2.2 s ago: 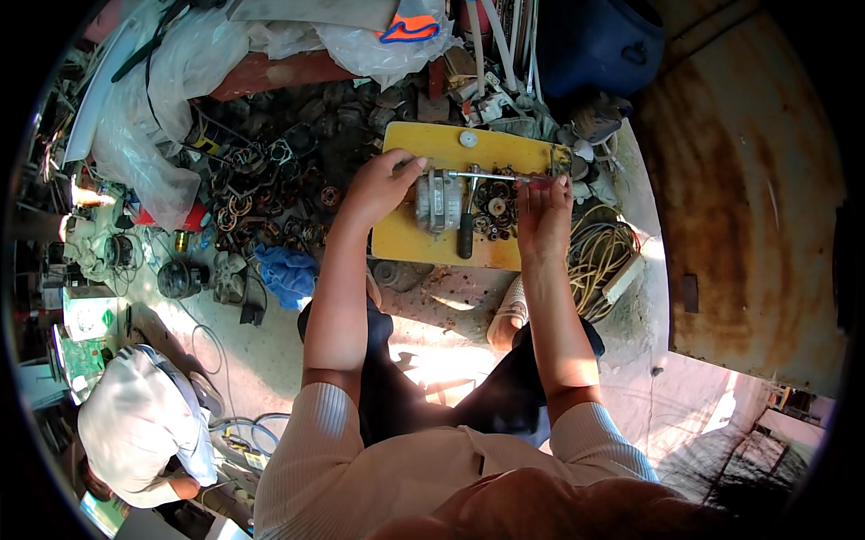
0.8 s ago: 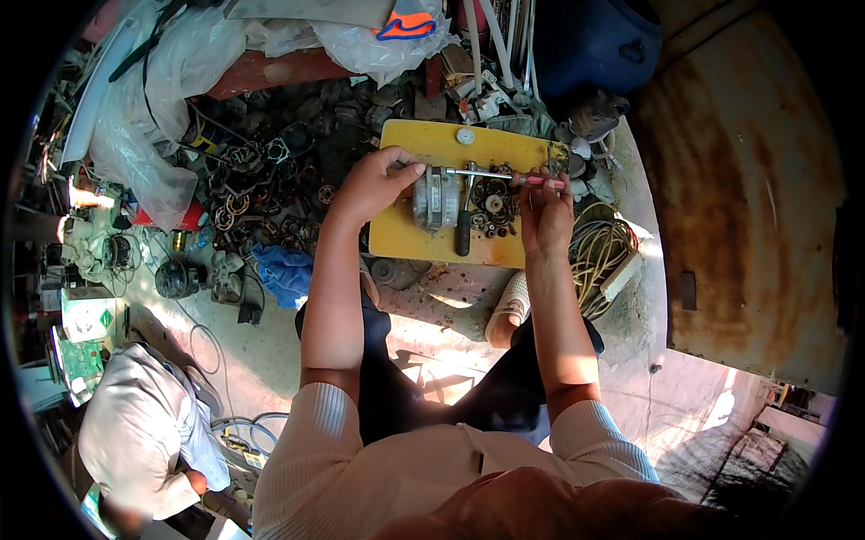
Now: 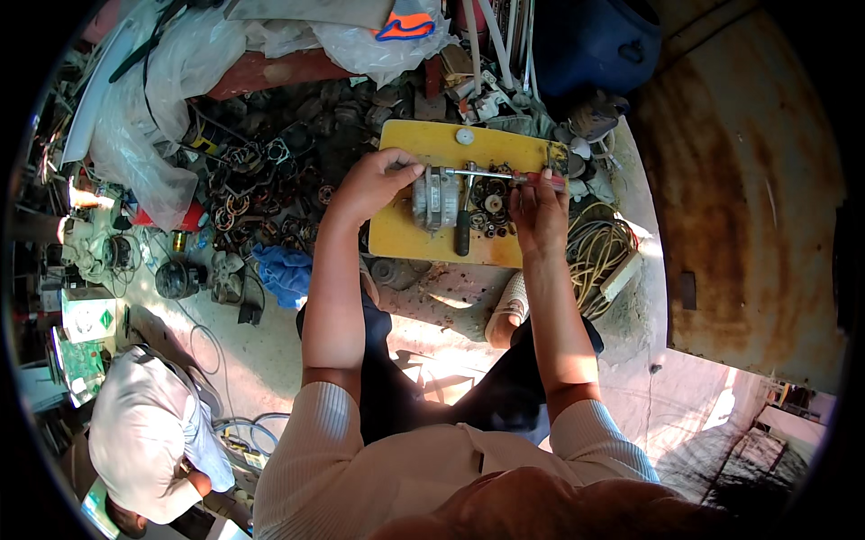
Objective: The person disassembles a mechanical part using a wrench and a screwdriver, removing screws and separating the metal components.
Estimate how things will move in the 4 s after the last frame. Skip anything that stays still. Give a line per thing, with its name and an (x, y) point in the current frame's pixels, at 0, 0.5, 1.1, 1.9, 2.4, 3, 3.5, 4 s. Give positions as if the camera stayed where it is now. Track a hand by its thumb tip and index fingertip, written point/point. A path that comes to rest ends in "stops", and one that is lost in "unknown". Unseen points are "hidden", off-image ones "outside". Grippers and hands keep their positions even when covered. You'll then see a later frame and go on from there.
red-handled socket screwdriver: (504, 175) (570, 175) (549, 209) (537, 195) (537, 195) (537, 195) (537, 195) (536, 211)
long thin metal screw: hidden hidden hidden (445, 169) (454, 169) (482, 177) hidden hidden
left hand: (422, 169)/(417, 170) (409, 168)/(405, 168) (406, 155)/(403, 156) (408, 159)/(411, 166) (409, 161)/(412, 165) (475, 171)/(478, 158) (435, 154)/(428, 139) (424, 178)/(413, 144)
right hand: (546, 175)/(548, 175) (614, 163)/(618, 153) (536, 170)/(550, 148) (454, 173)/(456, 169) (473, 169)/(470, 171) (490, 168)/(475, 165) (509, 175)/(511, 169) (533, 171)/(544, 169)

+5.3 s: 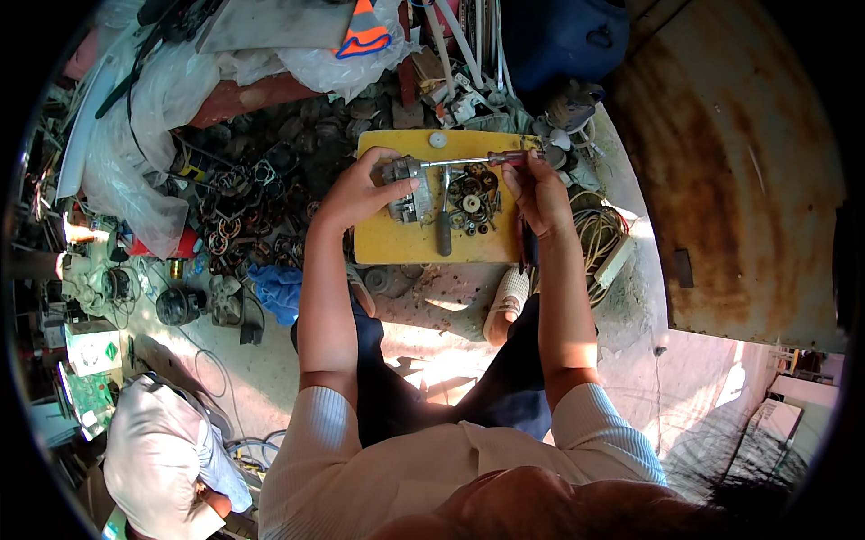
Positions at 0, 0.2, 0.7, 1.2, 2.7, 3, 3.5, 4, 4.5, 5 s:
left hand: (415, 185)/(399, 159) (409, 168)/(398, 157) (401, 154)/(397, 153) (412, 213)/(384, 153) stops
right hand: (532, 152)/(515, 154) (527, 157)/(510, 157) (524, 158)/(507, 157) (524, 146)/(513, 147) (529, 152)/(524, 145) stops

